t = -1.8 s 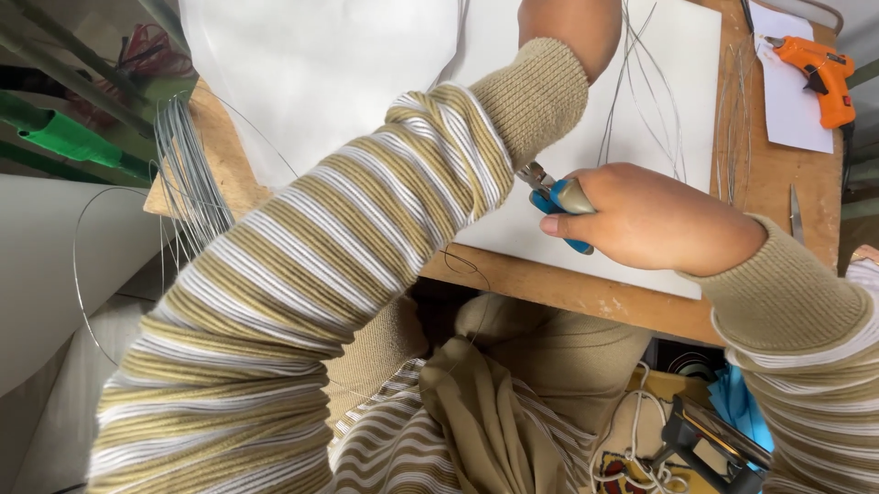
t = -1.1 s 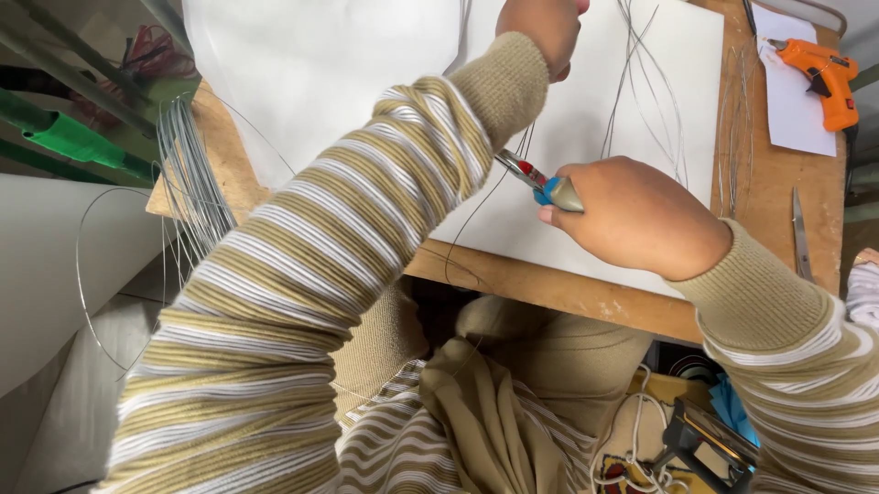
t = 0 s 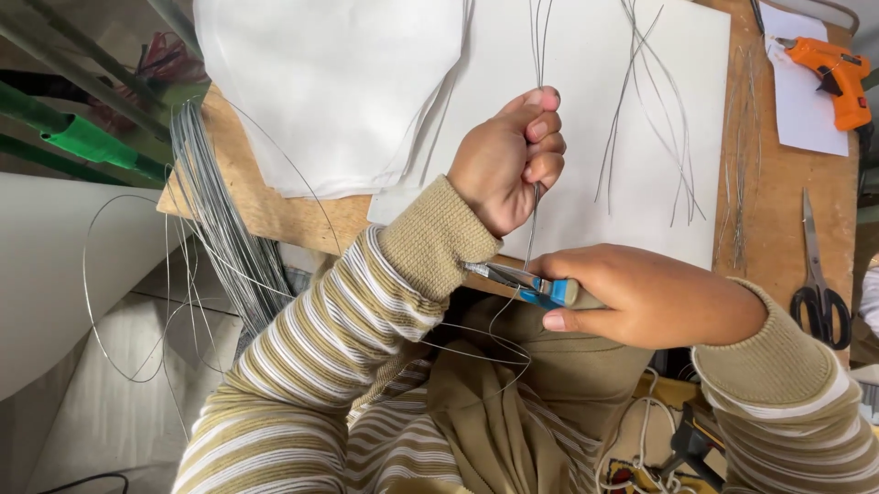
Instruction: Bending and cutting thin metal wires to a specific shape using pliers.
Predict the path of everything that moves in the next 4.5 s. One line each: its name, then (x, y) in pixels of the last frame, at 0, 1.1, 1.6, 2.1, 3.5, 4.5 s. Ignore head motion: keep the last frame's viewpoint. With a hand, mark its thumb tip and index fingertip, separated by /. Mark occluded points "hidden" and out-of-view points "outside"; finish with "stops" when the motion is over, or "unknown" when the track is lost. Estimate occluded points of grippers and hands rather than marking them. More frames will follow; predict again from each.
blue-handled needle-nose pliers: (541, 290) (572, 219) (553, 229) (547, 260) (531, 192) (531, 192)
bunch of three thin metal wires: (538, 130) (583, 74) (567, 74) (501, 41) (520, 95) (459, 106)
left hand: (544, 117)/(547, 105) (598, 27)/(602, 58) (577, 33)/(582, 61) outside (513, 102)/(541, 117) outside/(481, 12)
right hand: (542, 321)/(544, 313) (592, 232)/(603, 219) (550, 265)/(550, 215) (541, 306)/(537, 246) (503, 220)/(489, 213) (482, 295)/(466, 286)

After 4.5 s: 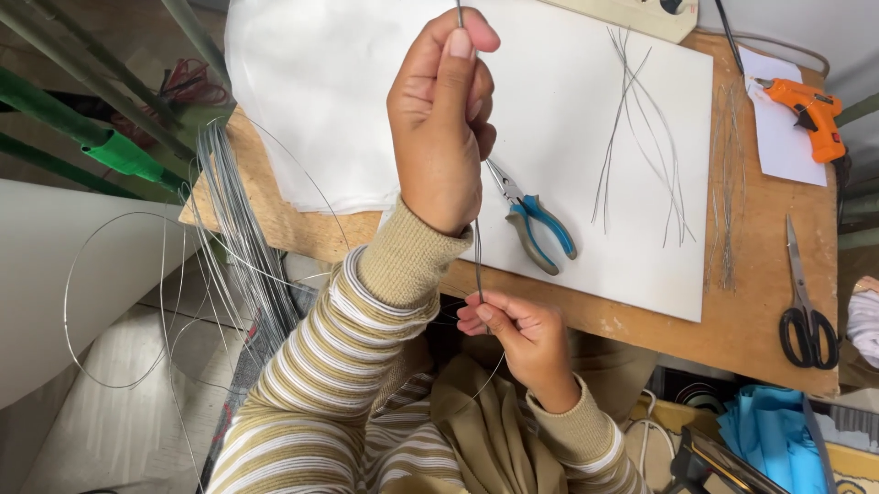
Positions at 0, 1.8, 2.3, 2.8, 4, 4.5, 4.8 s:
bunch of three thin metal wires: (467, 130) (514, 119) (459, 123) (461, 125) (403, 291) (381, 283) (405, 236)
left hand: (462, 36)/(491, 50) outside/(528, 60) unknown
right hand: (484, 308)/(469, 299) (555, 205)/(523, 172) (492, 267)/(483, 260) (482, 269)/(486, 265) (569, 286)/(578, 271) (558, 288)/(552, 279) (531, 313)/(532, 313)

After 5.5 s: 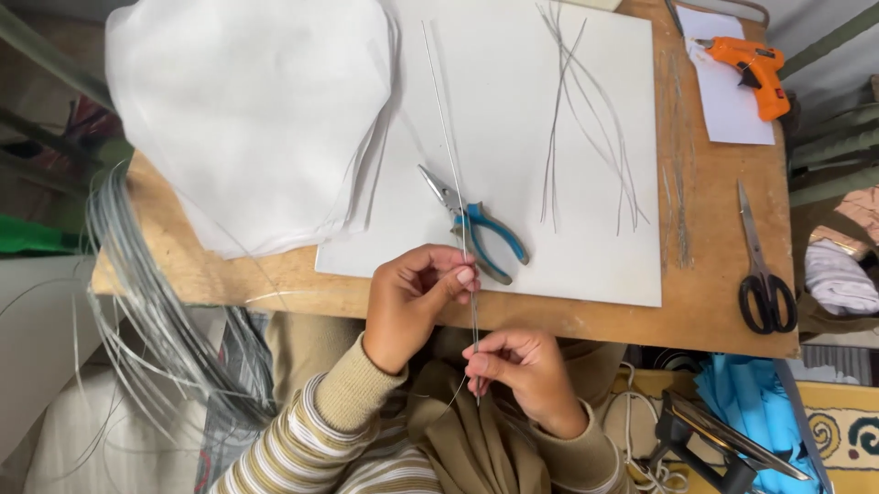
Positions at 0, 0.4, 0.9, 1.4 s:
bunch of three thin metal wires: (461, 217) (457, 203) (459, 192) (465, 191)
left hand: (470, 273)/(472, 261) (463, 242)/(470, 235) (465, 241)/(470, 234) (466, 234)/(472, 233)
right hand: (468, 360)/(466, 356) (577, 261)/(564, 256) (642, 161)/(624, 150) (567, 176)/(577, 153)

